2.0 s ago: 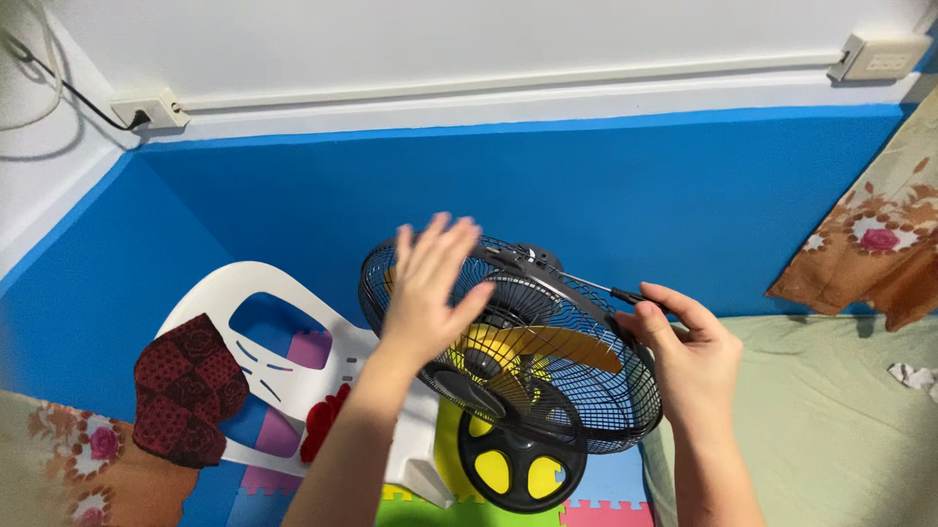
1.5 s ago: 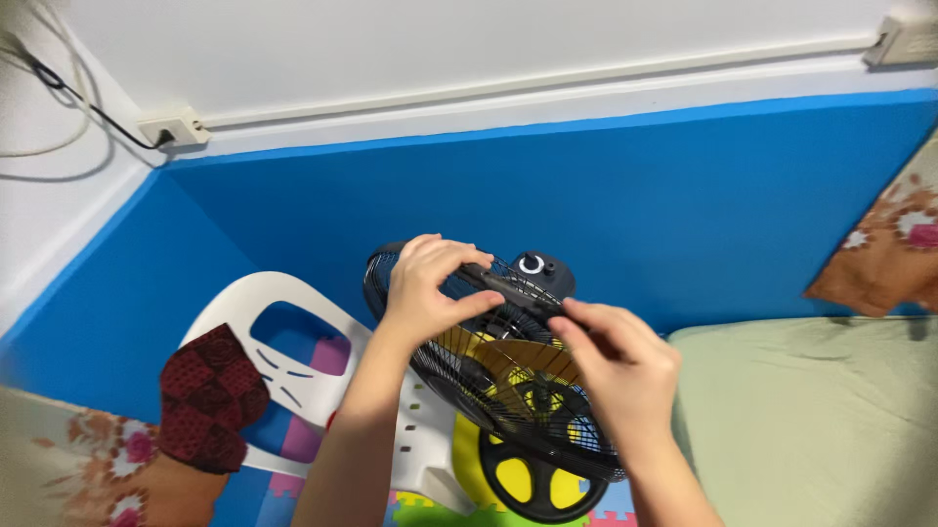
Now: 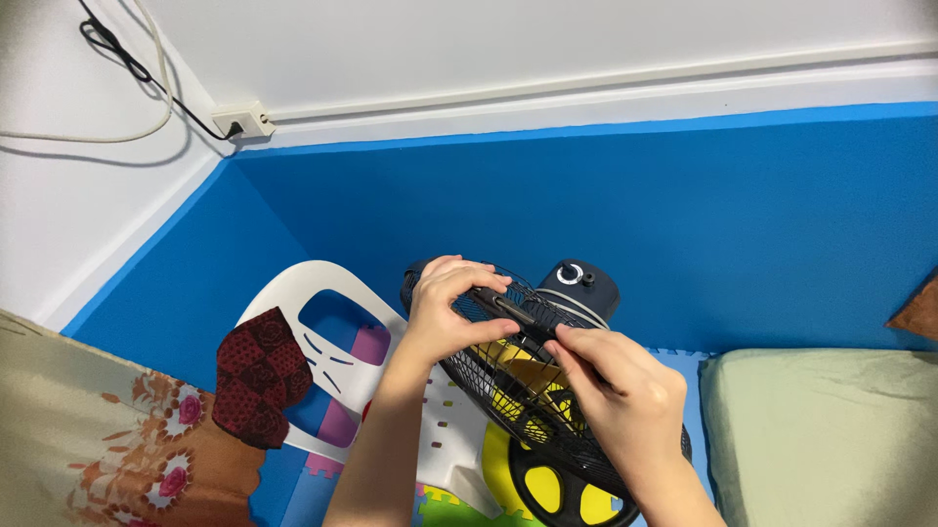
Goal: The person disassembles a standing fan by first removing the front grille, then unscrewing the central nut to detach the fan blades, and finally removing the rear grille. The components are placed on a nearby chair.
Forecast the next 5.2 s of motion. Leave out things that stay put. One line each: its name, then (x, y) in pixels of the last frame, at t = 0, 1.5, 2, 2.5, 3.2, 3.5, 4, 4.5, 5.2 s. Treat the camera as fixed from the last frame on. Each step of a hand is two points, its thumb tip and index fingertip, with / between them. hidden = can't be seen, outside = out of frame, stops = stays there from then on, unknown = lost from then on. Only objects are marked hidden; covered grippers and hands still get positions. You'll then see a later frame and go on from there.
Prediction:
black standing fan with yellow blades: (531, 384) (519, 387) (511, 387) (511, 390) (517, 391) (520, 386) (527, 386) stops
black-handled screwdriver: (548, 332) (551, 335) (543, 324) (540, 319) (542, 317) (536, 309) (557, 310) (544, 308) (547, 298)
left hand: (515, 324)/(497, 290) (518, 324)/(496, 288) (518, 320)/(497, 284) (522, 321)/(497, 289) (524, 323)/(499, 291) (523, 316)/(500, 286) (532, 324)/(504, 290) (532, 319)/(507, 288) (535, 318)/(512, 286)
right hand: (556, 345)/(566, 332) (557, 342)/(568, 332) (554, 341)/(559, 318) (550, 336)/(560, 317) (543, 336)/(568, 338) (566, 324)/(573, 333) (556, 291)/(580, 331) (550, 321)/(578, 324) (570, 315)/(568, 304)

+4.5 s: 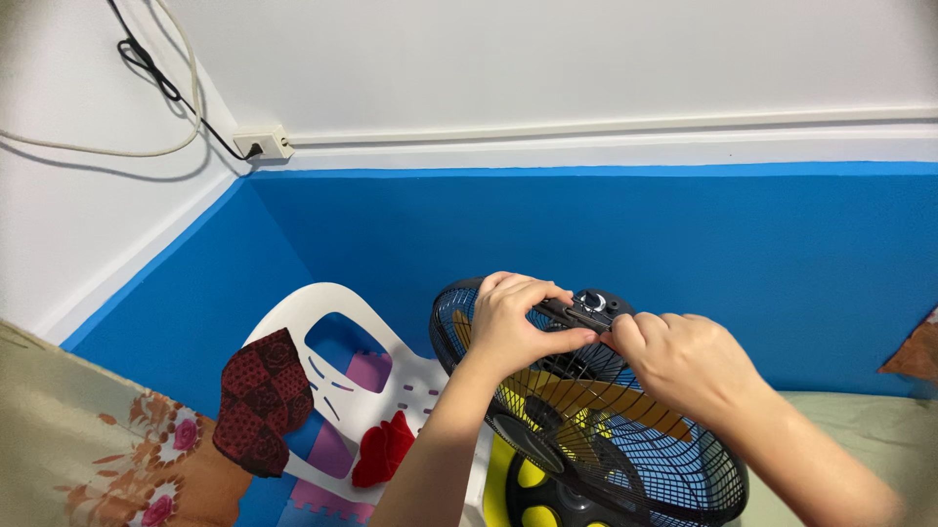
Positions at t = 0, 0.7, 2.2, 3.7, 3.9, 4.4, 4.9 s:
black-handled screwdriver: (604, 328) (604, 319) (603, 315) (604, 313) (616, 323) (620, 328) (625, 329)
left hand: (590, 339)/(564, 308) (593, 338)/(569, 306) (601, 337)/(575, 305) (615, 342)/(581, 306) (608, 335)/(578, 302) (609, 339)/(578, 304) (613, 343)/(577, 305)
right hand: (610, 341)/(639, 345) (628, 337)/(626, 325) (611, 317)/(628, 319) (637, 318)/(629, 300) (633, 350)/(621, 299) (632, 339)/(624, 322) (624, 338)/(623, 323)

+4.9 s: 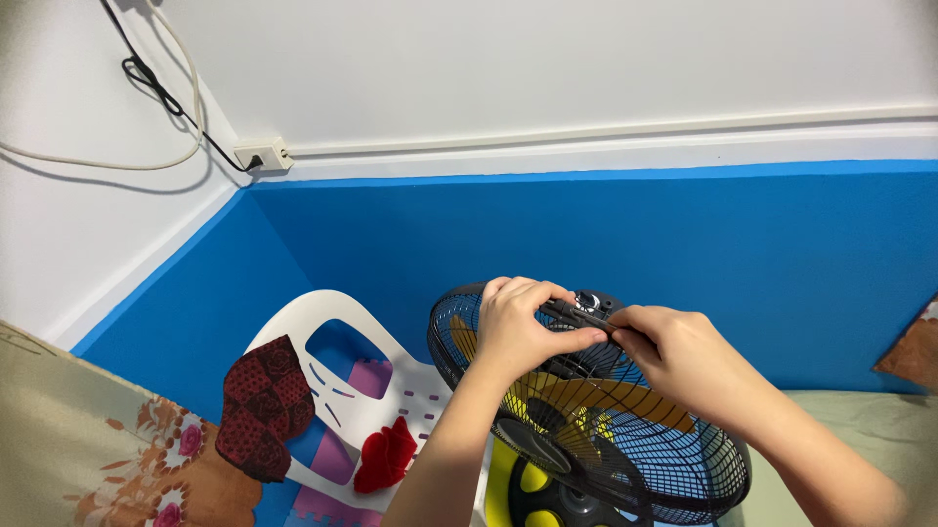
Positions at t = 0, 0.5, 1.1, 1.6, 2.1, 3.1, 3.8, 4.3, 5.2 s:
black-handled screwdriver: (613, 328) (612, 326) (602, 319) (590, 313) (600, 314) stops
right hand: (612, 337)/(611, 322) (614, 334)/(604, 319) (600, 318)/(609, 324) (619, 336)/(614, 325) (619, 331)/(620, 319) (617, 330)/(613, 317) (620, 325)/(614, 312) (621, 323)/(607, 294) (631, 329)/(620, 316)

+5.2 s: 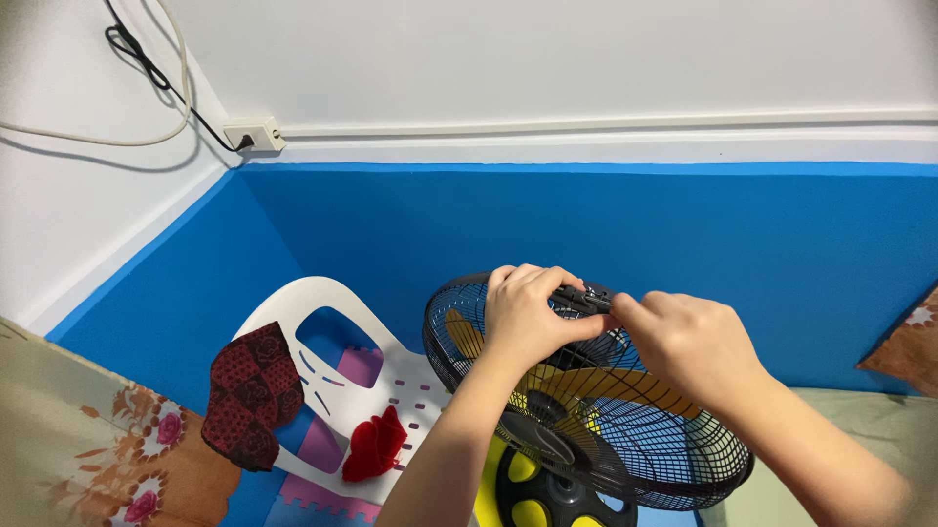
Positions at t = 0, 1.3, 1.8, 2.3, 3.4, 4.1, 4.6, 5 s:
right hand: (636, 320)/(624, 307) (631, 330)/(616, 294) (623, 315)/(620, 304) (625, 330)/(609, 296) (631, 322)/(614, 294) (625, 331)/(630, 319) (632, 328)/(633, 319) (617, 324)/(625, 313)

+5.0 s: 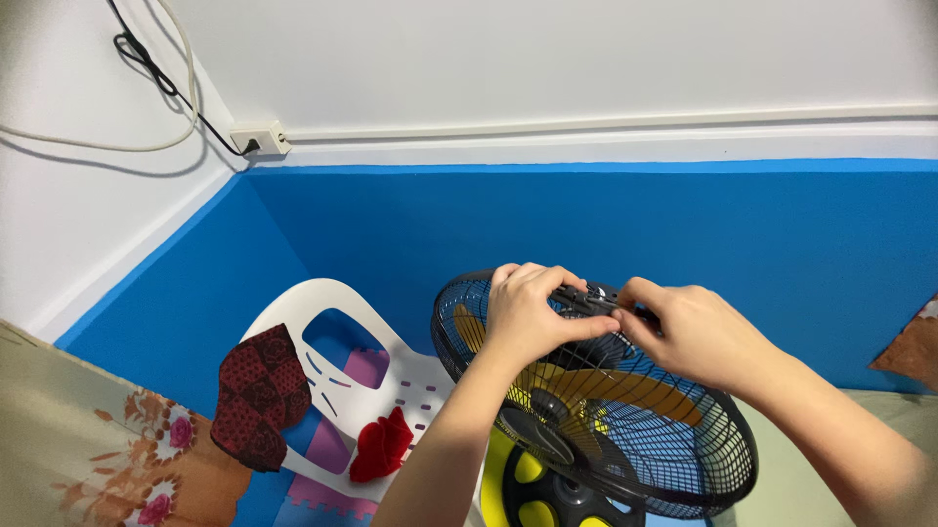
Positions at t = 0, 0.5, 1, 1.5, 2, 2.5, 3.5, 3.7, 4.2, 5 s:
black standing fan with yellow blades: (592, 395) (590, 391) (592, 388) (596, 386) (595, 393) (587, 393) (575, 391) (569, 390) (565, 389) (561, 391)
black-handled screwdriver: (620, 307) (608, 312) (589, 304) (573, 287) (592, 292) (571, 292) (555, 291) (563, 286) (575, 299) (571, 300)
left hand: (614, 331)/(576, 294) (588, 320)/(563, 288) (561, 315)/(546, 279) (568, 313)/(550, 280) (566, 316)/(548, 282) (557, 314)/(544, 281) (548, 304)/(539, 277) (554, 313)/(540, 280) stops
right hand: (618, 320)/(626, 309) (605, 323)/(608, 310) (589, 306)/(593, 309) (596, 320)/(595, 310) (592, 300)/(599, 285) (593, 326)/(592, 316) (585, 332)/(582, 321) (590, 329)/(577, 291) (583, 300)/(601, 312) (588, 318)/(596, 318)

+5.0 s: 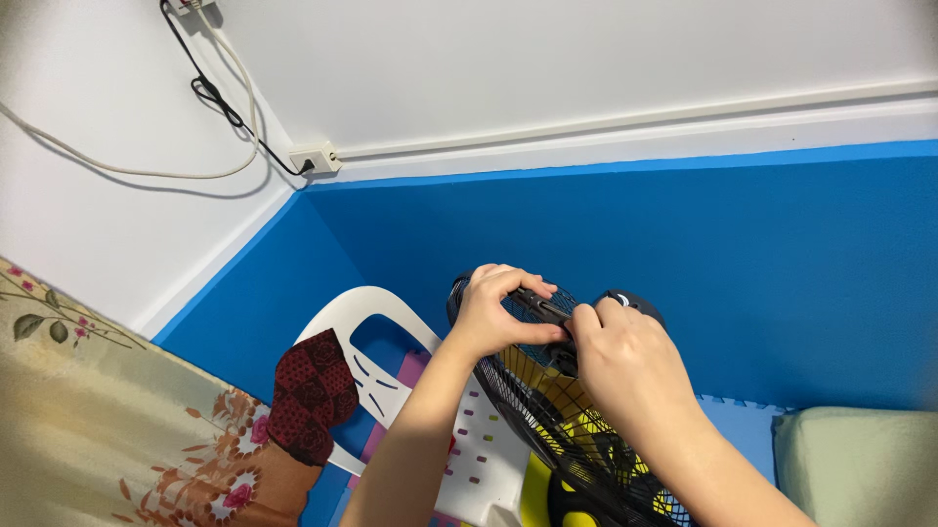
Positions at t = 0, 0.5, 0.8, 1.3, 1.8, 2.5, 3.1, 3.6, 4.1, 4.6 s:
right hand: (582, 337)/(590, 337) (579, 338)/(573, 318) (574, 329)/(589, 329) (594, 341)/(581, 321) (569, 336)/(579, 292) (586, 337)/(580, 328) (596, 341)/(587, 316) (587, 332)/(587, 323) (595, 334)/(583, 317) (593, 333)/(592, 315)

